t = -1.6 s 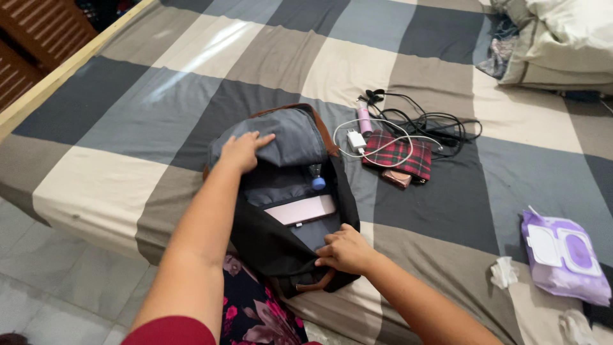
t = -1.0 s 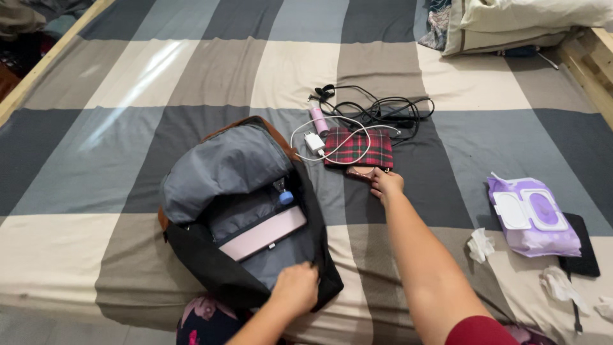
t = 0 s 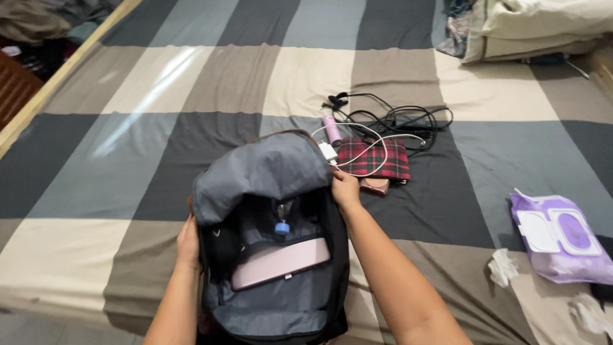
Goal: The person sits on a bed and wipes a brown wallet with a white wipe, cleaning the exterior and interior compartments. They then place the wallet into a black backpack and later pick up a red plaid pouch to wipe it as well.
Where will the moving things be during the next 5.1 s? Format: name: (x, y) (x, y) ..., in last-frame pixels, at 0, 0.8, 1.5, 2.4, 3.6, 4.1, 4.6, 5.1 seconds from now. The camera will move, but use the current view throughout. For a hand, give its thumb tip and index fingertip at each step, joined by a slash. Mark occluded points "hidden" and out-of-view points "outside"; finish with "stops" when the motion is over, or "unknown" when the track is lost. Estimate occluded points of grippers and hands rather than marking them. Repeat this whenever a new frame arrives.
red plaid pouch: (374, 159) (395, 166) (423, 228) (429, 237) (471, 254) (496, 325) stops
rose-gold compact: (374, 186) (388, 194) (431, 269) (434, 279) (434, 279) (447, 297) (457, 311) (453, 306)
lilac spray tube: (330, 127) (330, 127) (336, 114) (367, 171) (378, 170) stops
white charger with cable: (328, 151) (328, 151) (352, 139) (364, 212) (366, 202) stops
crumpled white wipe: (502, 267) (502, 267) (502, 267) (502, 267) (502, 267) (502, 267) (513, 256) (441, 305)
left hand: (192, 215)/(202, 208) (324, 269)/(306, 242) (353, 133)/(340, 119) (375, 196)/(374, 177) (404, 283)/(438, 235) (422, 264)/(411, 252) (420, 283)/(448, 268) (428, 279)/(466, 289)
right hand: (328, 176)/(327, 173) (404, 175)/(425, 174) (464, 206)/(448, 215) (451, 220)/(444, 229) (447, 238)/(478, 231) (459, 292)/(452, 268) (509, 276)/(512, 261) (454, 342)/(448, 320)

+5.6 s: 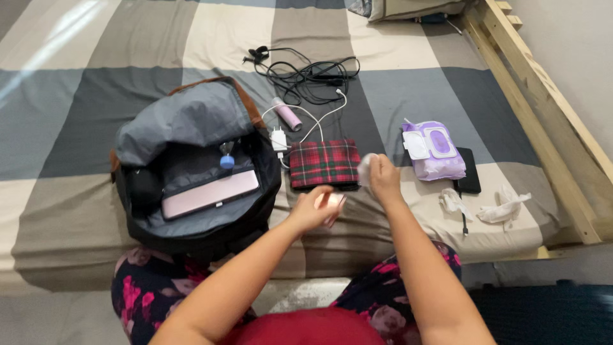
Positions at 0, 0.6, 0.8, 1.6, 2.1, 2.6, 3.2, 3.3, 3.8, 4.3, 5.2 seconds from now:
red plaid pouch: (325, 164) (327, 160) (327, 157) (369, 121) (353, 169) (390, 160) (365, 175) (366, 168) (362, 152) (360, 150) (345, 177)
rose-gold compact: (330, 204) (312, 203) stops
crumpled white wipe: (366, 170) (358, 137) (356, 153) (417, 132) (363, 166) (387, 164) (406, 194) stops
crumpled white wipe: (453, 202) (453, 202) (453, 202) (453, 202) (453, 202) (453, 202) (458, 182) (411, 172) (336, 190) (333, 193) (366, 187)
bunch of makeup sticks: hidden hidden hidden (321, 167) (311, 157) stops
left hand: (341, 207)/(335, 191) (312, 186)/(302, 175) (312, 167)/(310, 177) (314, 158)/(313, 150) (334, 179)/(336, 161) (376, 209)/(363, 174) (337, 178)/(326, 185) (338, 176)/(334, 172) (330, 164)/(339, 162) (326, 149)/(341, 154) (346, 206)/(348, 195)
right hand: (371, 156)/(369, 163) (347, 148)/(354, 142) (345, 154)/(359, 151) (400, 127)/(408, 124) (348, 171)/(367, 157) (372, 171)/(390, 166) (449, 185)/(453, 181) (410, 183)/(410, 178) (338, 199)/(335, 181) (344, 201)/(336, 183) (378, 194)/(374, 175)

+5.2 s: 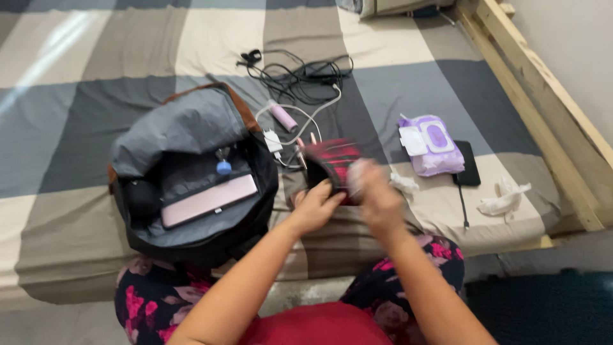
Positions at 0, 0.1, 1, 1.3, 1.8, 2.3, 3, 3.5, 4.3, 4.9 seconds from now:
red plaid pouch: (333, 170) (346, 176) (326, 194) (321, 197) (320, 203) (327, 206) (323, 212) (329, 167) (328, 190) (337, 196)
crumpled white wipe: (357, 178) (342, 198) (304, 194) (339, 175) (324, 168) (337, 141) (347, 151) (395, 116) (343, 130) (341, 167)
left hand: (339, 198)/(341, 187) (331, 209)/(335, 207) (291, 201)/(291, 188) (294, 202)/(296, 187) (293, 206)/(297, 191) (323, 183)/(320, 175) (324, 173)/(331, 171) (293, 157)/(302, 150) (300, 136)/(309, 147) (316, 134)/(325, 144)
right hand: (371, 184)/(365, 166) (355, 209)/(343, 193) (316, 199)/(309, 190) (341, 188)/(344, 169) (328, 175)/(333, 154) (345, 144)/(342, 146) (346, 151)/(337, 149) (399, 120)/(386, 110) (350, 128)/(340, 111) (330, 154)/(326, 138)

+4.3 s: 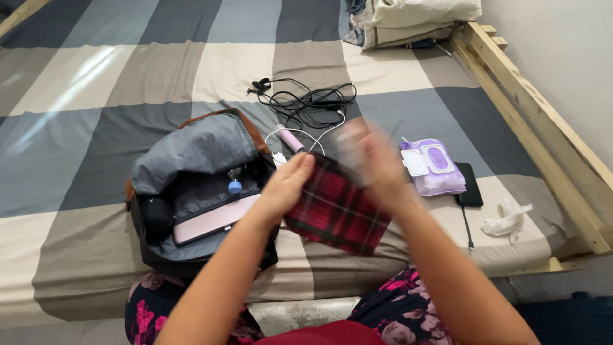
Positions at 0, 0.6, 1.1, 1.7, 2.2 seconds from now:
red plaid pouch: (337, 207) (345, 213) (326, 201) (360, 170) (330, 195)
crumpled white wipe: (351, 149) (349, 182) (334, 167) (310, 172) (352, 182)
left hand: (311, 157)/(320, 167) (326, 155)/(334, 164) (319, 158)/(317, 164) (302, 148)/(321, 145) (313, 161)/(323, 152)
right hand: (357, 149)/(348, 135) (339, 174)/(335, 159) (335, 176)/(341, 174) (313, 177)/(319, 138) (349, 198)/(340, 171)

